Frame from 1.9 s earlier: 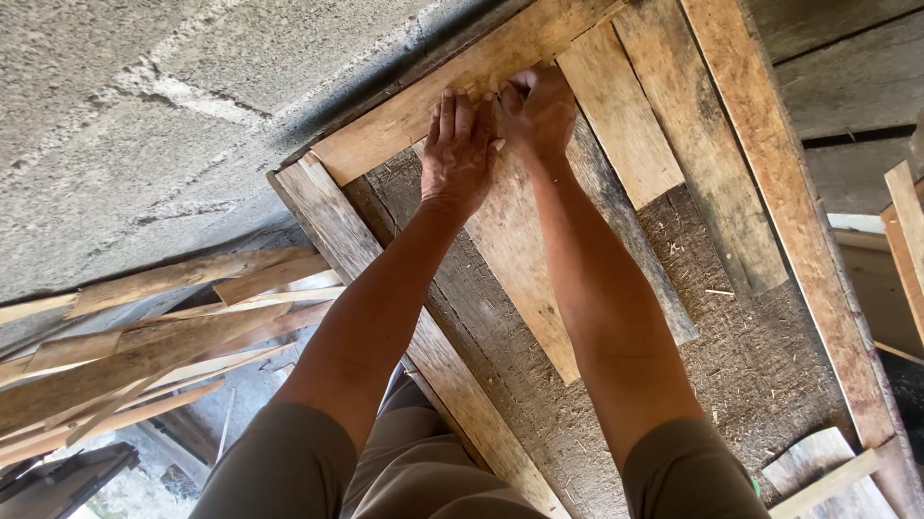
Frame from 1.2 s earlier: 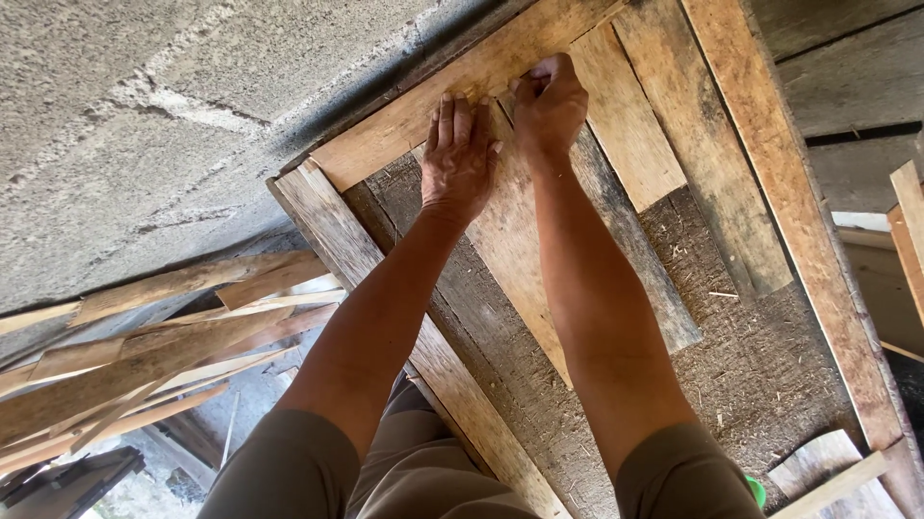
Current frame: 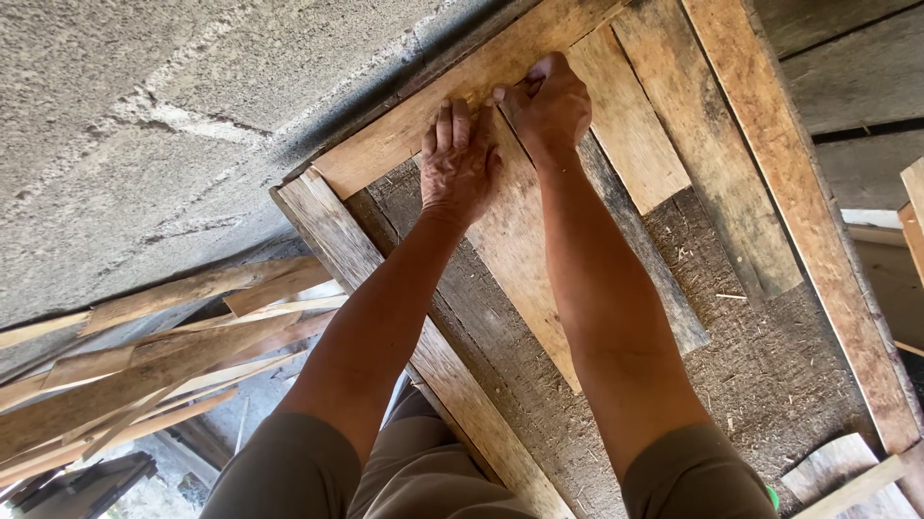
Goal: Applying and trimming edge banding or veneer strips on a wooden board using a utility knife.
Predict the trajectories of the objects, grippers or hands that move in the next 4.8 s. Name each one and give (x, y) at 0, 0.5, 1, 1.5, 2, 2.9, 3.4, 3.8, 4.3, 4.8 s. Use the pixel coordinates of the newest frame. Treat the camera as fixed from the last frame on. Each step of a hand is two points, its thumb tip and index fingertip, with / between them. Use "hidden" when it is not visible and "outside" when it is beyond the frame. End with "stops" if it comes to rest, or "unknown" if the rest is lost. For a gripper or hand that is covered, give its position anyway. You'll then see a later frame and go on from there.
left hand: (495, 152)/(483, 95) (498, 154)/(478, 101) (498, 149)/(482, 100) (500, 149)/(490, 94) (504, 147)/(480, 91) (506, 142)/(486, 104) (486, 183)/(478, 163) (517, 384)/(510, 377) (523, 435)/(547, 410) (516, 434)/(537, 404)
right hand: (495, 89)/(531, 77) (498, 88)/(530, 81) (490, 91)/(533, 78) (505, 78)/(539, 74) (525, 63)/(544, 70) (588, 161)/(574, 159) (535, 484)/(544, 482) outside/(592, 518) outside (653, 487)/(662, 495)

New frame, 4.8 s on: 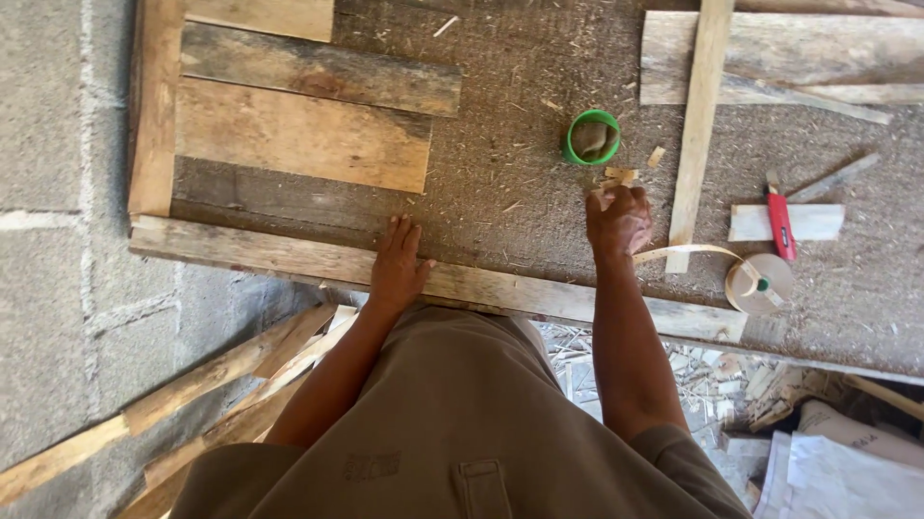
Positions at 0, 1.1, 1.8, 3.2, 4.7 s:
small tan piece of gummed veneer tape: hidden (620, 196) (611, 153) (629, 141) hidden
left hand: (432, 261)/(416, 224) (503, 209)/(497, 195) (604, 148)/(594, 150) (605, 133)/(561, 132) (593, 129)/(583, 100)
right hand: (589, 197)/(606, 195) (637, 194)/(636, 193) (612, 149)/(623, 141) (645, 143)/(672, 131) (602, 132)/(621, 124)

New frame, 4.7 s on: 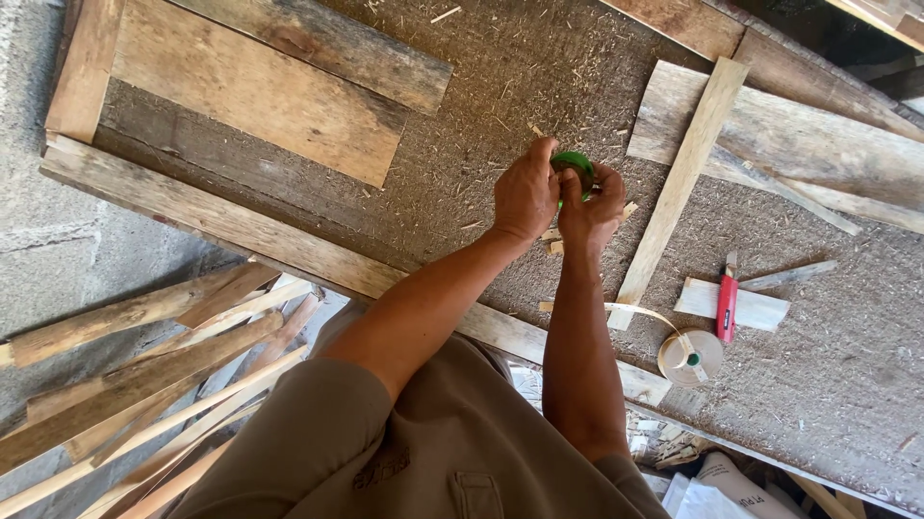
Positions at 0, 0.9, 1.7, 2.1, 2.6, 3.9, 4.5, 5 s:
small tan piece of gummed veneer tape: hidden (441, 174) (289, 48) (288, 46) (290, 48) (279, 43) (285, 48) (285, 48)
left hand: (557, 169)/(552, 138) (440, 173)/(428, 127) (302, 98)/(275, 60) (301, 98)/(277, 59) (303, 102)/(290, 63) (302, 106)/(278, 53) (303, 102)/(265, 36) (299, 102)/(271, 45)
right hand: (568, 173)/(589, 168) (451, 179)/(457, 175) (308, 53)/(320, 51) (302, 47)/(324, 48) (319, 44)/(327, 52) (302, 43)/(319, 40) (319, 54)/(331, 48) (318, 50)/(326, 46)

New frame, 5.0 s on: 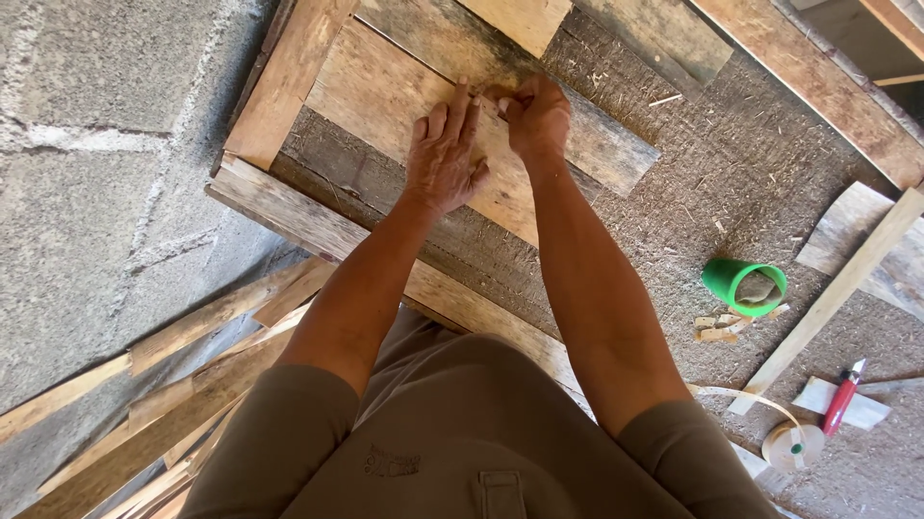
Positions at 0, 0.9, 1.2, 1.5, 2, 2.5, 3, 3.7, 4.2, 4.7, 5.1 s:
small tan piece of gummed veneer tape: hidden hidden hidden hidden hidden hidden (706, 335) (719, 340) (714, 353) (732, 329) (736, 294)
left hand: (479, 159)/(466, 96) (482, 163)/(476, 92) (485, 161)/(468, 86) (484, 158)/(465, 83) (483, 150)/(450, 85) (505, 280)/(502, 263) (560, 343)/(542, 333) (638, 382)/(628, 362) (712, 352)/(711, 342) (734, 328)/(734, 319) (734, 297)/(748, 282)
right hand: (508, 105)/(519, 103) (509, 103)/(518, 98) (500, 91)/(524, 91) (506, 98)/(521, 90) (516, 119)/(534, 85) (621, 359)/(616, 353) (683, 341)/(692, 333) (723, 344)/(720, 340) (728, 365)/(721, 355) (743, 340)/(744, 335) (747, 304)/(767, 303)

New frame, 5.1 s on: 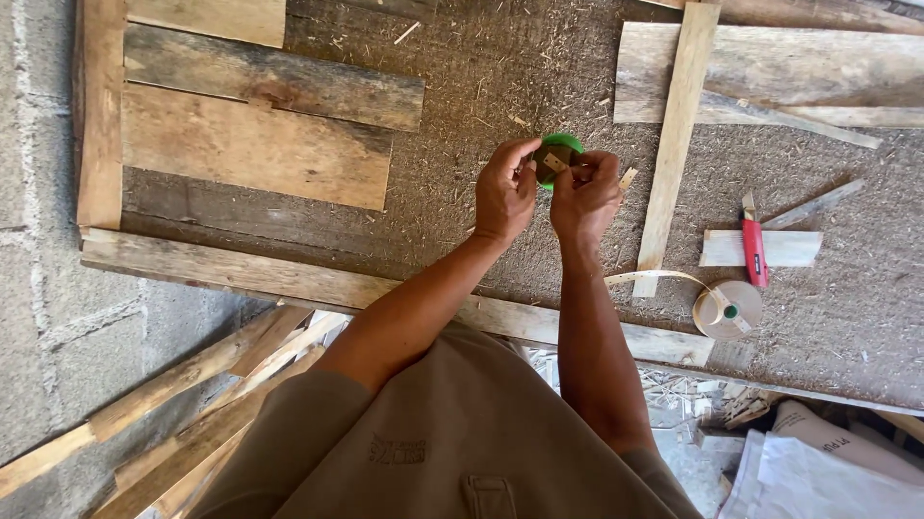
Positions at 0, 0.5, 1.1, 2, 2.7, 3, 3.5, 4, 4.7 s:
small tan piece of gummed veneer tape: (556, 163) (567, 163) (565, 160) (560, 153) (545, 152) (494, 131) (397, 85) (374, 60) outside
left hand: (536, 162)/(539, 141) (563, 156)/(521, 142) (547, 142)/(532, 119) (553, 147)/(548, 120) (535, 144)/(526, 115) (491, 126)/(475, 78) (360, 61)/(337, 30) outside outside
right hand: (571, 168)/(585, 158) (574, 164)/(588, 160) (578, 166)/(599, 161) (562, 152)/(593, 144) (587, 146)/(594, 138) (502, 128)/(507, 124) (406, 84)/(415, 88) (380, 59)/(392, 63) outside

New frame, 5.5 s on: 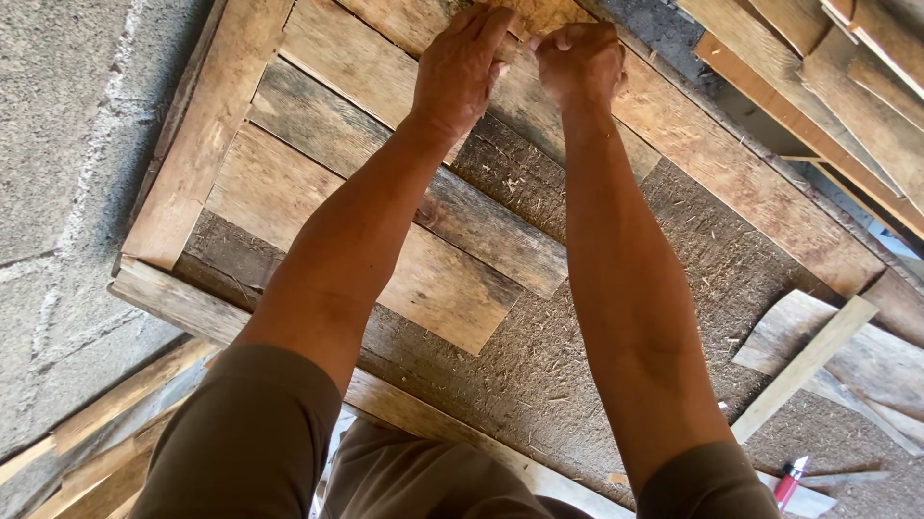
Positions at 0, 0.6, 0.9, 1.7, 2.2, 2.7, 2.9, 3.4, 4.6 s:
left hand: (501, 56)/(509, 8) (503, 59)/(508, 25) (498, 56)/(517, 31) (475, 66)/(521, 32) (491, 60)/(509, 36) (507, 63)/(506, 8) (499, 58)/(510, 14) (485, 72)/(529, 32) (510, 89)/(521, 40)
right hand: (542, 44)/(546, 54) (541, 52)/(552, 51) (541, 55)/(548, 52) (552, 58)/(572, 53) (546, 56)/(578, 41) (524, 45)/(582, 35) (541, 51)/(585, 37) (539, 62)/(579, 42) (554, 67)/(578, 49)

